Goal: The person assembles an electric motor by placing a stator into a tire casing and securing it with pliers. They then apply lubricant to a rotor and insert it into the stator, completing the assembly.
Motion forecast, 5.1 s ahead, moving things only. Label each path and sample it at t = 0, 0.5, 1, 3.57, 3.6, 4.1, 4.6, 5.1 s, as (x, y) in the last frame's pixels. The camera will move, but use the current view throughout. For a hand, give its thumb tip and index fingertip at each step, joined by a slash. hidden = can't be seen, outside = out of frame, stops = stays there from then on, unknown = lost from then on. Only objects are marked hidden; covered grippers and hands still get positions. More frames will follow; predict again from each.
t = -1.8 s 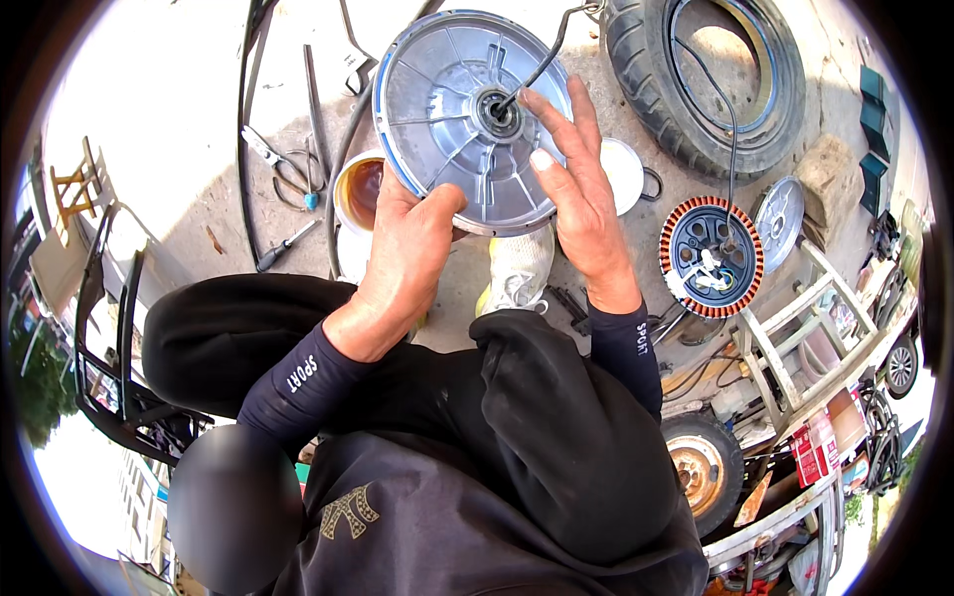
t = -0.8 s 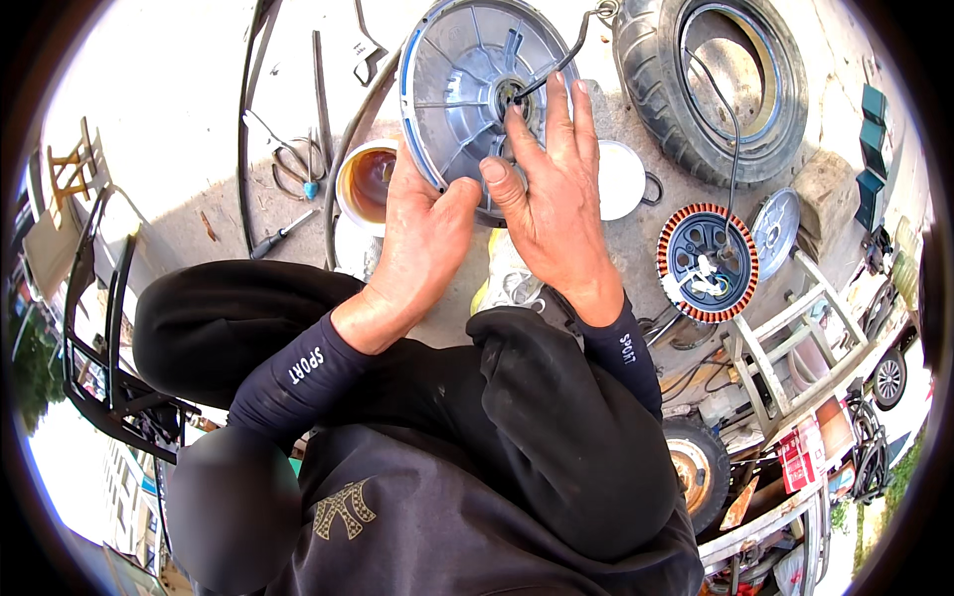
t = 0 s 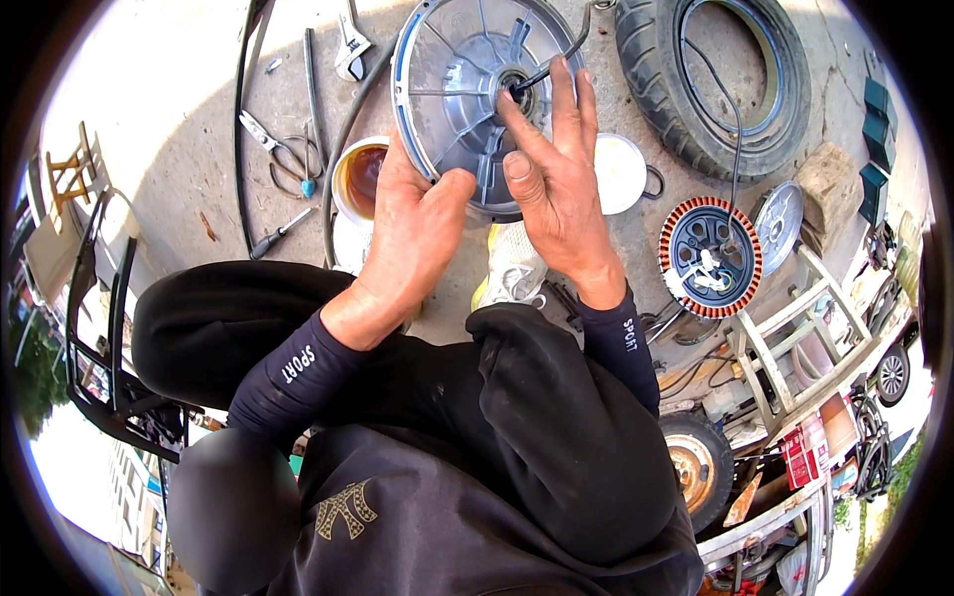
silver round motor cover: (492, 95) (505, 111) (518, 126) (490, 99) (487, 99) (507, 95) (511, 78) (491, 56)
black motor cable: (724, 92) (724, 92) (724, 92) (684, 46) stops
left hand: (462, 175)/(454, 114) (450, 160)/(458, 119) (456, 149)/(462, 136) (428, 144)/(440, 98) (428, 144)/(441, 98) (463, 132)/(465, 109) (465, 107)/(469, 95) (428, 47)/(429, 44)
right hand: (498, 166)/(503, 103) (540, 166)/(548, 93) (530, 182)/(546, 108) (556, 21)/outside (553, 23)/outside (556, 67)/(590, 19) (574, 91)/(608, 54) (520, 44)/(540, 7)

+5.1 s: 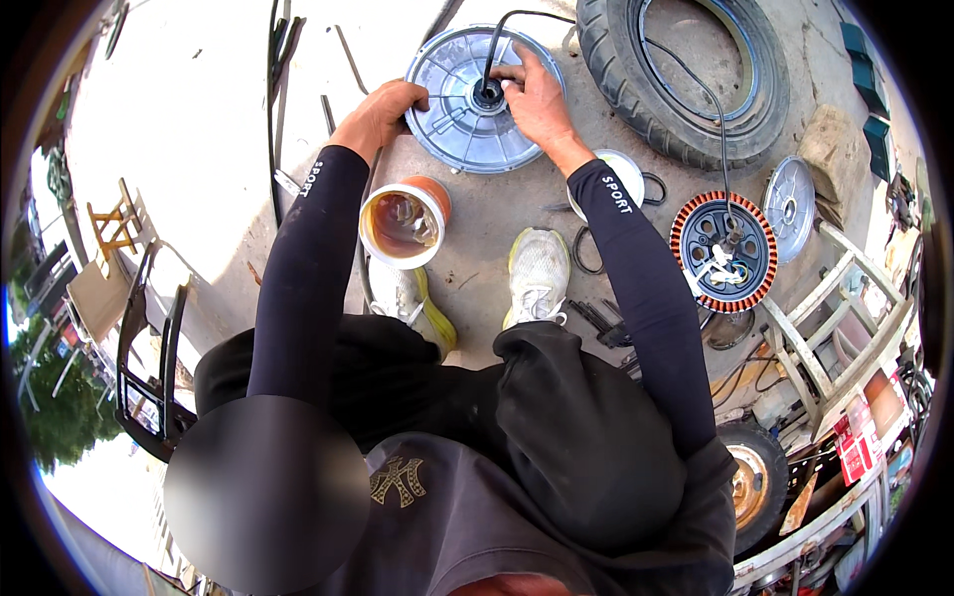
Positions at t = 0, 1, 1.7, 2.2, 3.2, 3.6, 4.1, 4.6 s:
silver round motor cover: (483, 98) (480, 97) (480, 97) (481, 96) (484, 98) (485, 104) (477, 91) (425, 43)
left hand: (427, 99)/(428, 96) (467, 99)/(464, 74) (467, 97)/(458, 71) (470, 95)/(458, 72) (473, 89)/(452, 69) (474, 93)/(456, 70) (415, 83)/(430, 60) outside
right hand: (505, 82)/(516, 44) (507, 84)/(516, 46) (497, 86)/(511, 50) (497, 91)/(510, 49) (487, 106)/(513, 51) (487, 103)/(515, 54) (501, 75)/(538, 43) (460, 196)/(518, 134)

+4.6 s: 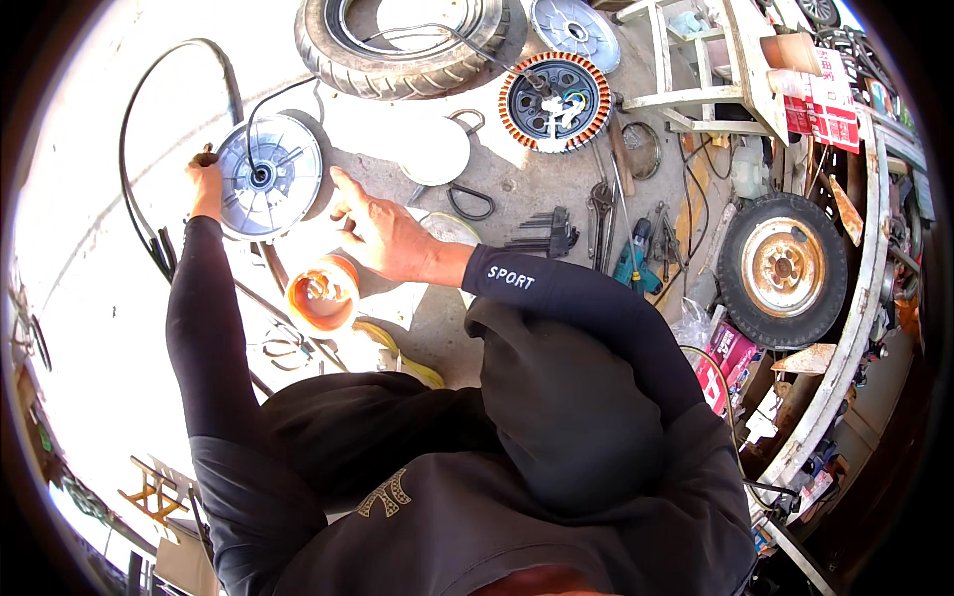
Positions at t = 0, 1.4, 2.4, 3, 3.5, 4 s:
silver round motor cover: (265, 176) (299, 145) stops
copper-wound stator with axle: (555, 101) (555, 101) (562, 108) (614, 97) (605, 95) (596, 79)
black tire with motor rim: (402, 33) (402, 33) (417, 28) (435, 78) (439, 98) (433, 92)
left hand: (210, 162)/(215, 155) (462, 183)/(452, 121) (422, 111)/(416, 56) (461, 168)/(454, 116) (355, 86)/(314, 102) (364, 58)/(343, 76)
right hand: (340, 238)/(339, 168) (593, 163)/(628, 140) (546, 137)/(556, 123) (606, 122)/(616, 105) (599, 118)/(613, 101) (597, 128)/(611, 91)

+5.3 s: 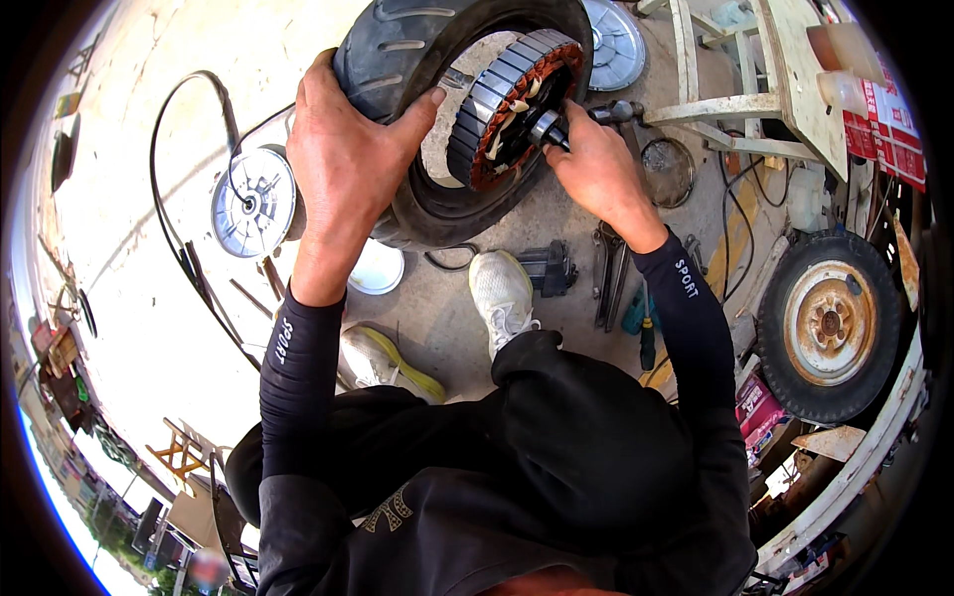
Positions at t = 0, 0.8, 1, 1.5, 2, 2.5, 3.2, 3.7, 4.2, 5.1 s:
copper-wound stator with axle: (514, 112) (602, 198) (592, 212) (584, 233) (589, 229) (575, 222) (529, 160) (485, 113) (422, 119) (425, 115)
black tire with motor rim: (455, 112) (469, 145) (472, 150) (477, 154) (474, 156) (491, 147) (499, 138) (461, 116) (415, 128) (421, 130)
left hand: (432, 97)/(335, 59) (433, 88)/(336, 37) (432, 108)/(336, 45) (441, 156)/(362, 68) (445, 159)/(342, 83) (462, 171)/(361, 86) (475, 176)/(369, 86) (399, 105)/(321, 70) (319, 128)/(298, 136) (295, 107)/(301, 122)
right hand: (553, 147)/(568, 111) (608, 244)/(617, 245) (601, 257)/(612, 261) (590, 273)/(590, 252) (590, 261)/(614, 219) (595, 258)/(615, 205) (554, 202)/(573, 157) (511, 155)/(563, 110) (526, 113)/(567, 106) (531, 106)/(569, 102)

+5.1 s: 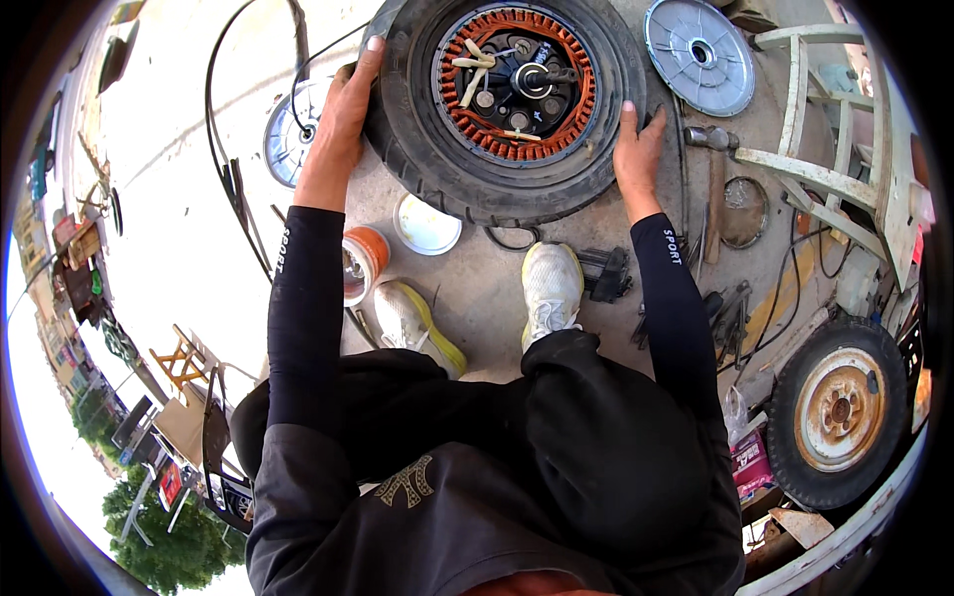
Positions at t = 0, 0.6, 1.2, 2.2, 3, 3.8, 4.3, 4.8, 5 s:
silver round motor cover: (295, 136) (295, 136) (295, 136) (295, 136) (318, 132) (317, 121) (326, 142) stops
copper-wound stator with axle: (516, 83) (634, 158) (660, 144) (677, 149) (671, 145) (657, 147) (669, 154) (654, 148) (615, 156)
black tire with motor rim: (507, 97) (537, 123) (697, 157) (698, 161) (708, 161) (686, 157) (705, 170) (692, 170) (659, 174)
black motor cable: (334, 45) (334, 45) (334, 45) (334, 45) (334, 45) (334, 45) (442, 14) (535, 9) (583, 26)
left hand: (376, 44)/(377, 61) (474, 37)/(537, 77) (569, 266)/(568, 239) (518, 123)/(524, 96) (273, 154)/(275, 163) (277, 147)/(278, 150) (320, 76)/(318, 70) (595, 74)/(590, 106) (610, 74)/(590, 94)
right hand: (626, 102)/(663, 108) (728, 95)/(776, 36) (754, 125)/(855, 100) (804, 152)/(856, 138) (743, 158)/(843, 129) (751, 145)/(846, 118) (752, 150)/(851, 128) (697, 172)/(833, 114) (634, 208)/(807, 130)

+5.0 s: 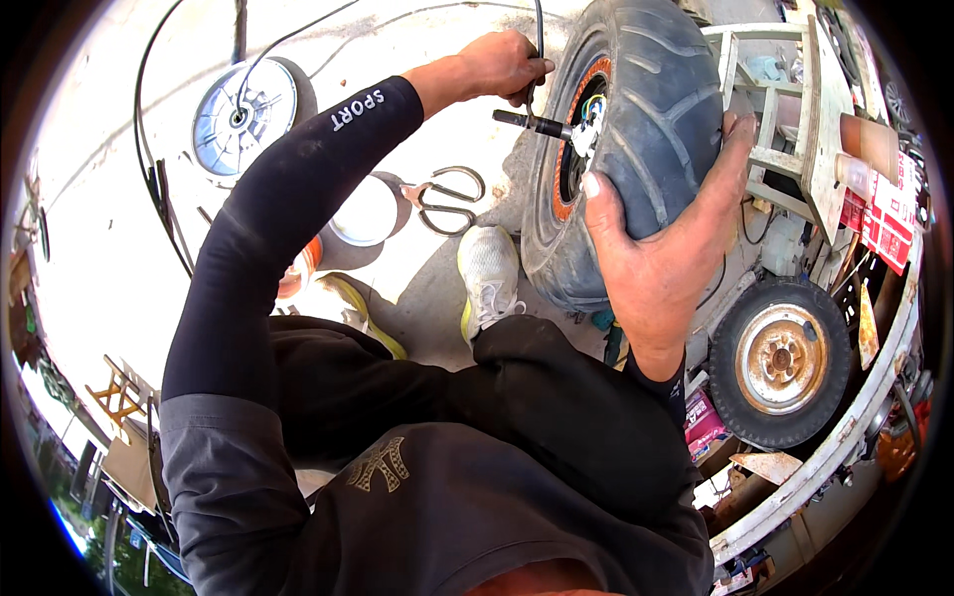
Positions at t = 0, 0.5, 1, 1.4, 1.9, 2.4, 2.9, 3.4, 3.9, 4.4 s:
copper-wound stator with axle: (581, 134) (510, 117) (473, 96) (454, 104) (463, 92) (462, 88) (467, 87) (471, 122) (467, 121) (464, 130)
black tire with motor rim: (620, 149) (479, 105) (465, 89) (442, 112) (457, 93) (457, 104) (460, 106) (456, 145) (461, 149) (461, 153)
large black-handled scissors: (438, 198) (438, 198) (438, 198) (438, 198) (438, 198) (438, 198) (438, 198) (438, 198) (430, 218) (421, 238)
left hand: (553, 67)/(530, 85) outside outside/(391, 0) outside/(374, 8) (411, 17)/outside (412, 31)/outside (415, 30)/outside (422, 41)/outside (368, 189)/(385, 162) (392, 172)/(394, 140)
right hand: (594, 179)/(747, 116) (341, 140)/(323, 55) (316, 144)/(299, 70) (438, 214)/(457, 158) (415, 211)/(469, 128) (401, 252)/(432, 179) (562, 209)/(612, 196) (579, 236)/(621, 220) (443, 248)/(414, 222) (438, 238)/(421, 201)

